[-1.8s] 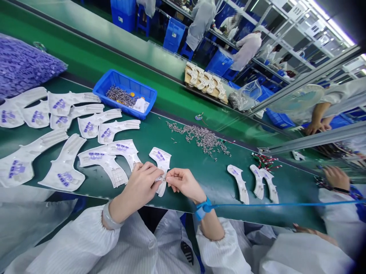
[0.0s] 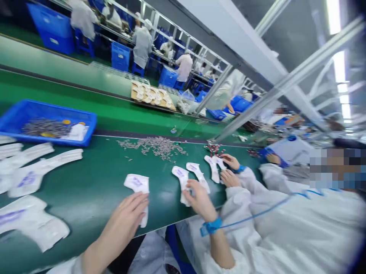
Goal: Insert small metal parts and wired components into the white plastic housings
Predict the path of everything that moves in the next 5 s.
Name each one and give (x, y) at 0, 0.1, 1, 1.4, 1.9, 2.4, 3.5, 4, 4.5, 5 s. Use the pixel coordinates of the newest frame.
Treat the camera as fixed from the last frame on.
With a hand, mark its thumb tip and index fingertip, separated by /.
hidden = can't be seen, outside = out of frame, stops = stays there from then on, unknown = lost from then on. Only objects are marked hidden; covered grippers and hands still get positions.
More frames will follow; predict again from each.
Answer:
white plastic housing with purple print: (140, 189) (147, 187) (146, 188) (146, 188) (151, 178) (141, 191) (142, 186) (142, 184) (139, 183) (137, 186)
white plastic housing with purple print: (30, 220) (30, 220) (77, 211) (120, 193) (130, 176) (118, 186) stops
white plastic housing with purple print: outside outside outside outside (103, 187) (85, 183) (83, 189) stops
white plastic housing with purple print: outside outside outside outside (60, 205) (44, 206) stops
left hand: (146, 212)/(152, 204) (147, 211)/(154, 203) outside outside/(3, 235) (88, 200)/(115, 193) (114, 208)/(126, 196) (128, 156)/(134, 156) (137, 209)/(142, 217) (136, 207)/(140, 215) (117, 195)/(114, 200)
right hand: (188, 190)/(188, 190) (190, 183)/(190, 181) (94, 242)/(75, 238) (132, 218)/(124, 205) (142, 197)/(137, 183) (140, 174)/(134, 174) (148, 187)/(149, 190) (144, 195)/(146, 198) (142, 193)/(146, 190) (149, 159)/(146, 160)

